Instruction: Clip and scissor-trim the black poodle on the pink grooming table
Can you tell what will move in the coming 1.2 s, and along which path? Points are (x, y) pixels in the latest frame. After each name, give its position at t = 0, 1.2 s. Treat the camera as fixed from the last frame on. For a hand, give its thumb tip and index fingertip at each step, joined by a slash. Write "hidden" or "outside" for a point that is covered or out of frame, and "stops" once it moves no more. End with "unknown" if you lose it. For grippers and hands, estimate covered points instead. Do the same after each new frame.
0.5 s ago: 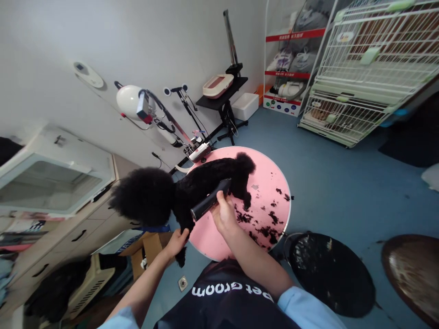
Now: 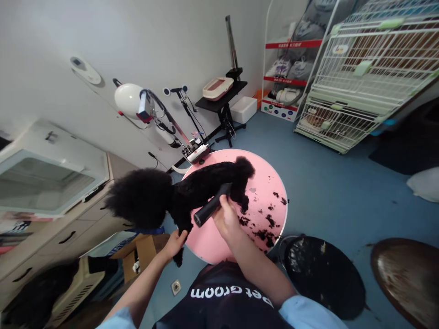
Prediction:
black electric hair clipper: (212, 206) (294, 242)
right hand: (220, 192)/(220, 192) (309, 251)/(292, 232)

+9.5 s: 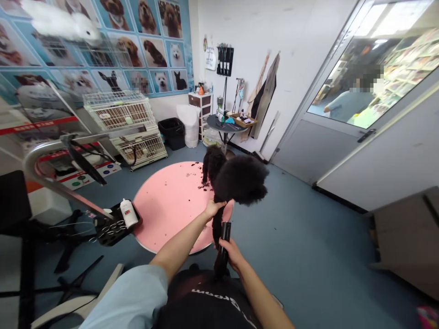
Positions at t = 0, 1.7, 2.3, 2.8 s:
black electric hair clipper: (224, 245) (220, 218) (257, 209) (232, 198)
left hand: (229, 200)/(224, 203) (215, 256)/(217, 264) (219, 254)/(217, 265) (219, 256)/(219, 264)
right hand: (219, 240)/(218, 241) (221, 210)/(220, 215) (246, 212)/(249, 206) (220, 202)/(225, 193)

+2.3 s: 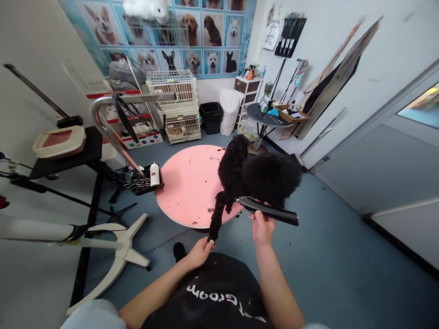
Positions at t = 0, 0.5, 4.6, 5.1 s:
black poodle: (247, 176) (245, 173) (259, 182) (257, 179)
black electric hair clipper: (269, 211) (243, 190) (218, 171) (219, 179)
left hand: (215, 239)/(211, 249) (216, 241)/(214, 248) (215, 235)/(217, 238) (214, 244)/(215, 244)
right hand: (254, 209)/(260, 205) (229, 190)/(237, 183) (215, 178)/(220, 174) (213, 181)/(222, 177)

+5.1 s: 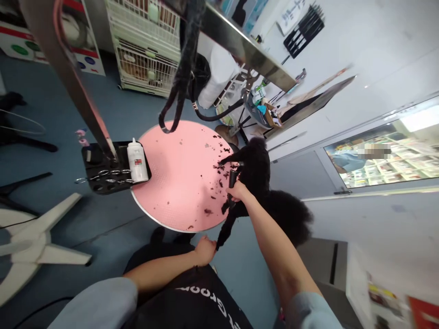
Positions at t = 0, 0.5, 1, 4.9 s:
black poodle: (263, 190) (262, 194) (263, 199) (275, 198)
black electric hair clipper: (232, 186) (221, 191) (217, 206) (253, 218)
left hand: (214, 250)/(213, 248) (218, 249)/(215, 249) (217, 245)/(215, 245) (243, 264)/(230, 273)
right hand: (226, 188)/(234, 183) (215, 199)/(220, 195) (213, 210)/(217, 206) (257, 211)/(256, 209)

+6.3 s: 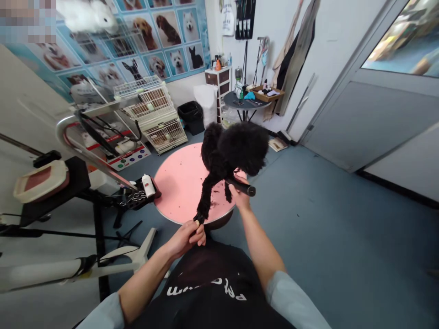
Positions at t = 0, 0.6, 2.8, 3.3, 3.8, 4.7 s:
black poodle: (228, 155) (230, 153) (222, 153) (219, 166) (212, 164) (195, 161)
black electric hair clipper: (241, 186) (250, 178) hidden (232, 214) (243, 204) (223, 193)
left hand: (201, 219)/(196, 234) (197, 220)/(189, 235) (176, 208)/(172, 220) (229, 219)/(228, 217) unknown
right hand: (231, 183)/(236, 177) (240, 177)/(242, 171) unknown

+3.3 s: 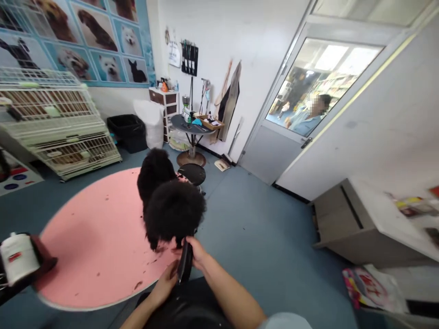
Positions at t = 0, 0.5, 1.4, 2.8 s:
black poodle: (167, 201) (157, 202) (130, 207) (146, 204)
black electric hair clipper: (185, 262) (197, 245) (172, 243) (186, 195)
right hand: (184, 238)/(182, 243) (199, 226)/(194, 236) (163, 239)/(167, 235) (170, 208)/(174, 202)

